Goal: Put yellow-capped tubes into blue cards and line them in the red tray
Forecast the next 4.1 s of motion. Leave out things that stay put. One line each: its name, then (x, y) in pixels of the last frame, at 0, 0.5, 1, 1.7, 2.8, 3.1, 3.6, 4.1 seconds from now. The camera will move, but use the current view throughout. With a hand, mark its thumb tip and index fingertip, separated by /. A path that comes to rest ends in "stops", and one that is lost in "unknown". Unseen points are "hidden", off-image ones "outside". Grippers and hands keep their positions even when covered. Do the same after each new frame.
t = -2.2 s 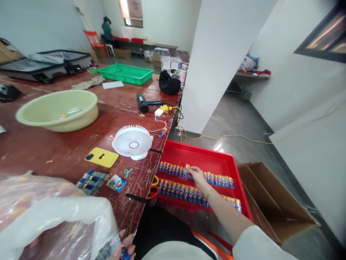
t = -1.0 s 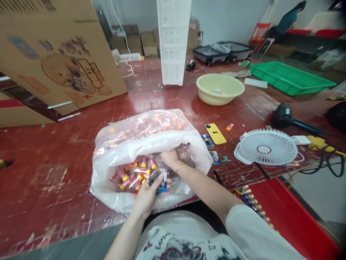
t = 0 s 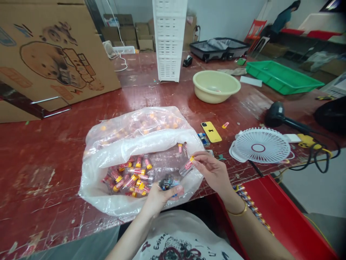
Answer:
stack of blue cards: (170, 187) (170, 186) (176, 182) (175, 181) (185, 174) (171, 172) (160, 180) (167, 180)
yellow-capped tube: (187, 167) (180, 173) (181, 178) (185, 178) hidden hidden hidden hidden
yellow-capped tube: (180, 148) (180, 148) (180, 148) (180, 148) (180, 148) (180, 148) (177, 155) (181, 163)
left hand: (183, 186)/(181, 187) (184, 187)/(181, 188) (182, 173)/(186, 179) (184, 179)/(185, 179) (196, 177)/(192, 177) (181, 172)/(182, 174) (173, 180)/(169, 184) (180, 178)/(178, 180)
right hand: (195, 163)/(194, 162) (184, 165)/(183, 166) (175, 198)/(180, 171) (177, 198)/(186, 170) (253, 179)/(254, 182) (213, 177)/(210, 174) (177, 156)/(176, 149) (180, 164)/(183, 157)

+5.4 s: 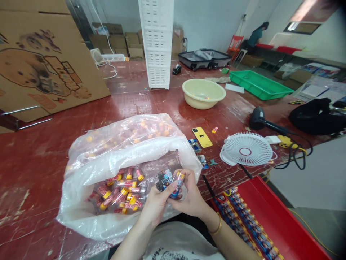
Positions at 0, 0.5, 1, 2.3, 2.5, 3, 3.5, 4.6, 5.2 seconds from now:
stack of blue cards: (167, 183) (179, 189) (171, 189) (153, 198) (153, 201) (158, 197) (160, 191) (171, 187) (143, 191)
yellow-capped tube: (178, 183) (244, 196) hidden hidden hidden hidden hidden hidden hidden
yellow-capped tube: hidden hidden hidden (166, 175) (163, 182) (167, 182) (170, 188) (244, 196) hidden
left hand: (176, 182)/(178, 179) (186, 182)/(186, 182) (183, 189)/(181, 188) (165, 198)/(159, 203) (167, 197)/(164, 200) (166, 186)/(170, 188) (169, 186)/(172, 185) (179, 185)/(177, 183) (153, 186)/(154, 183)
right hand: (172, 199)/(181, 175) (246, 188)/(252, 190) unknown

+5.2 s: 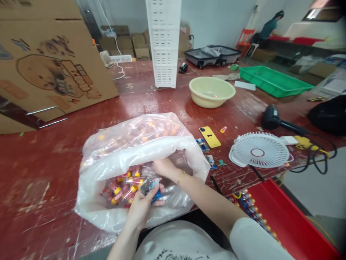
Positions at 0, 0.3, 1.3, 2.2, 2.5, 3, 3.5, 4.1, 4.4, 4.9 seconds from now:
stack of blue cards: (151, 188) (150, 190) (167, 188) (170, 184) (172, 184) (177, 186) (182, 181) (153, 189) (148, 194) (165, 190)
yellow-capped tube: hidden (160, 166) (176, 171) (180, 182) (182, 185) (190, 186) (261, 210) hidden hidden hidden
yellow-capped tube: hidden hidden (157, 164) (157, 164) (157, 164) (157, 164) (157, 164) (157, 164) (158, 167) (173, 167)
left hand: (161, 184)/(161, 181) (155, 180)/(159, 180) (180, 191)/(174, 192) (179, 180)/(183, 182) (182, 185)/(183, 182) (187, 184)/(188, 183) (193, 180)/(190, 178) (165, 185)/(164, 185) (157, 189)/(159, 187) (177, 191)/(173, 189)
right hand: (154, 162)/(149, 162) (158, 166)/(156, 167) (179, 174)/(179, 173) (173, 199)/(179, 174) (176, 198)/(181, 175) (195, 185)/(200, 176) (265, 199)/(265, 201) (170, 173)/(168, 172) (157, 169)/(155, 165) (175, 171)/(177, 166)

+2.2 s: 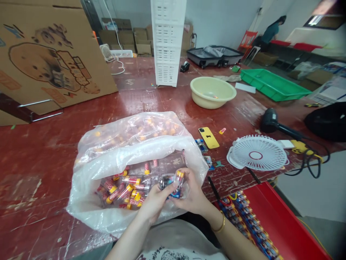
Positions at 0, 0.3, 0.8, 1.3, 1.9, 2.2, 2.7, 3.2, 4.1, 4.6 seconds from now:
stack of blue cards: (168, 184) (170, 185) (175, 186) (180, 181) (151, 189) (145, 194) (162, 190) (161, 190) (162, 184) (166, 184)
yellow-capped tube: (178, 183) (180, 186) (189, 187) (256, 212) hidden hidden hidden hidden hidden hidden
yellow-capped tube: (155, 164) (155, 164) (155, 164) (155, 164) (155, 164) (156, 166) (172, 167) (174, 171) (174, 186) (179, 188)
left hand: (177, 180)/(181, 183) (180, 186)/(182, 183) (185, 185)/(186, 184) (191, 181)/(188, 178) (162, 186)/(162, 185) (154, 189)/(156, 187) (174, 191)/(171, 189) (173, 189)/(170, 190) (173, 183)/(177, 182) (168, 176)/(176, 180)
right hand: (171, 199)/(177, 175) (174, 199)/(179, 176) (194, 186)/(198, 177) (261, 201)/(261, 204) (168, 173)/(166, 171) (155, 168)/(153, 164) (174, 171)/(176, 166) (173, 173)/(176, 171) (169, 201)/(173, 176) (172, 203)/(180, 177)

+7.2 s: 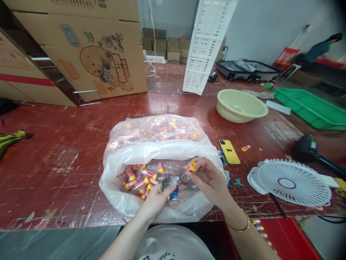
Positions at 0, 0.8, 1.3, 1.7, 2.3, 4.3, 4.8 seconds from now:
stack of blue cards: (171, 187) (175, 188) (178, 185) (179, 184) (183, 185) hidden hidden
yellow-capped tube: (189, 171) (184, 175) (189, 187) (190, 188) outside hidden hidden
left hand: (179, 183)/(182, 184) (185, 185)/(186, 186) (190, 186)/(190, 184) (193, 186)/(193, 185) (194, 187)/(190, 182) unknown
right hand: (191, 174)/(195, 172) (187, 173)/(189, 170) (182, 200)/(190, 177) (184, 201)/(192, 179) (283, 258)/outside unknown

